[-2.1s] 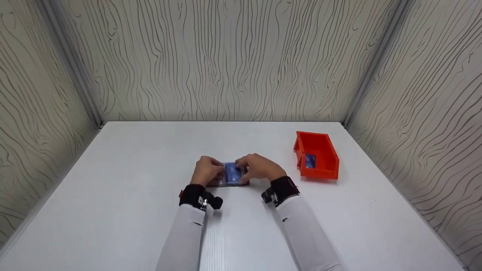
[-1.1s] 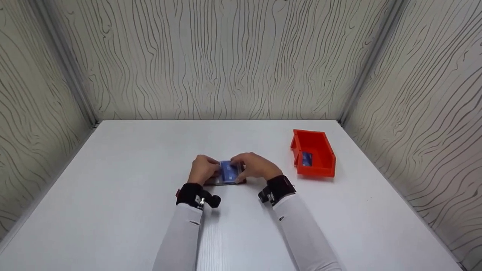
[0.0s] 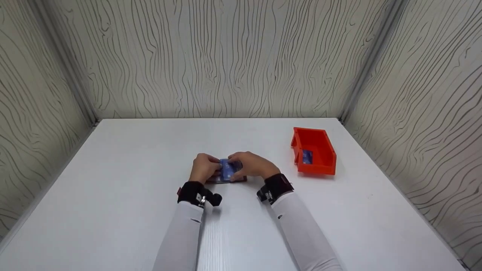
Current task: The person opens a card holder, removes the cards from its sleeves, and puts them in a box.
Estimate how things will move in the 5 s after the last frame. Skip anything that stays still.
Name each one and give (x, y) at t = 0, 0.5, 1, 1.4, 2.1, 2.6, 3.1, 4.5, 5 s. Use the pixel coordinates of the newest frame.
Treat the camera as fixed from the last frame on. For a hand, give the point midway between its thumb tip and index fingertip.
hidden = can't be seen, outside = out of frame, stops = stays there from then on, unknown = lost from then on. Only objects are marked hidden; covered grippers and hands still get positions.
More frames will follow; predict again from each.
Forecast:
blue card: (228, 169) (227, 169) (228, 170) (227, 170) (226, 169) (225, 169) (225, 170) (222, 169) (219, 168)

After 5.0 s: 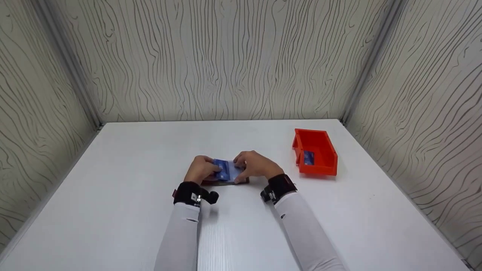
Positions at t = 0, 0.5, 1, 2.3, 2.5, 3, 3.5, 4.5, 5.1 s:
blue card: (221, 169) (216, 168) (213, 166) (225, 144) (228, 144) (249, 136) (309, 125) (309, 152) (308, 156)
left hand: (224, 172) (218, 170) (215, 168) (228, 147) (232, 148) (232, 152) (225, 164) stops
right hand: (240, 181) (240, 180) (241, 182) (235, 146) (236, 149) (258, 140) (319, 127) (317, 155) (316, 161)

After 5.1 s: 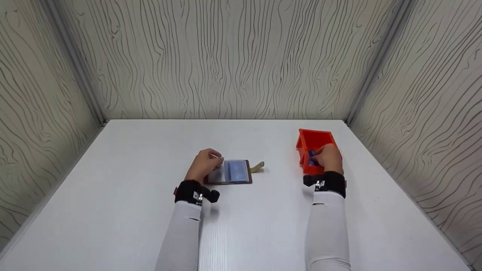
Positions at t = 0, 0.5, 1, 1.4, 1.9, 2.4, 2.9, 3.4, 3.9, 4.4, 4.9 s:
right hand: (320, 163) (323, 165) (326, 153) (314, 127) (259, 152) (245, 176) (246, 183) (246, 182) (241, 181) (247, 168) (246, 174)

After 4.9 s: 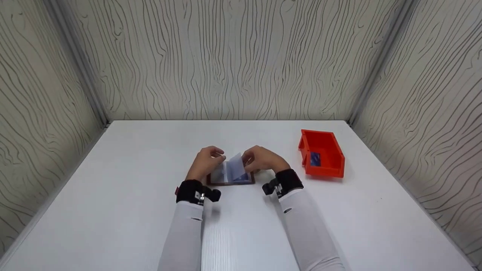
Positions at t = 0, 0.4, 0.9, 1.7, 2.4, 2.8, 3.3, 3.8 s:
left hand: (230, 162) (227, 160) (220, 158) (221, 161) (234, 167) (233, 174) stops
right hand: (248, 174) (240, 172) (230, 179) (229, 182) (249, 172) (251, 180) stops

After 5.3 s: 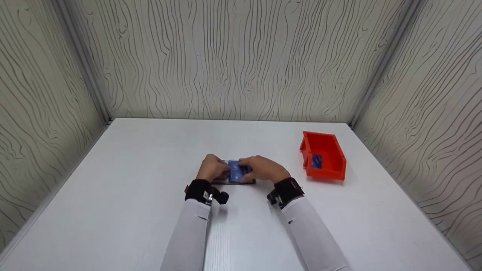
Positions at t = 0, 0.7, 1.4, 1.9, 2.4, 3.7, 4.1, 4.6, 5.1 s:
blue card: (236, 171) (237, 171) (235, 171) (234, 171) (232, 170) (221, 168) (221, 167) (222, 158) (226, 143)
left hand: (234, 173) (233, 173) (233, 173) (232, 173) (232, 172) (223, 170) (222, 169) (223, 160) (227, 146)
right hand: (245, 179) (249, 178) (244, 178) (244, 179) (243, 178) (244, 180) (244, 180) (244, 177) (243, 149)

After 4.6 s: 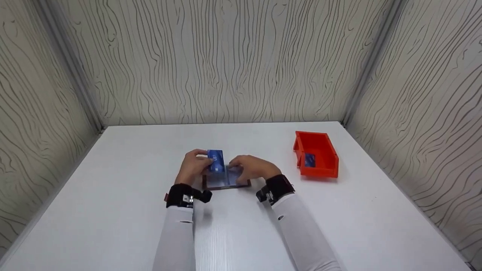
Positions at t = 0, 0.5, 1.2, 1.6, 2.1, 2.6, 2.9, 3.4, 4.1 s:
blue card: (216, 161) (219, 147) (230, 148) (231, 149) (236, 147) (267, 135) (303, 127) (320, 146) (314, 155)
left hand: (217, 163) (221, 149) (231, 151) (230, 151) (230, 167) stops
right hand: (239, 180) (237, 151) (242, 153) (243, 154) (248, 151) (279, 137) (315, 129) (332, 146) (325, 155)

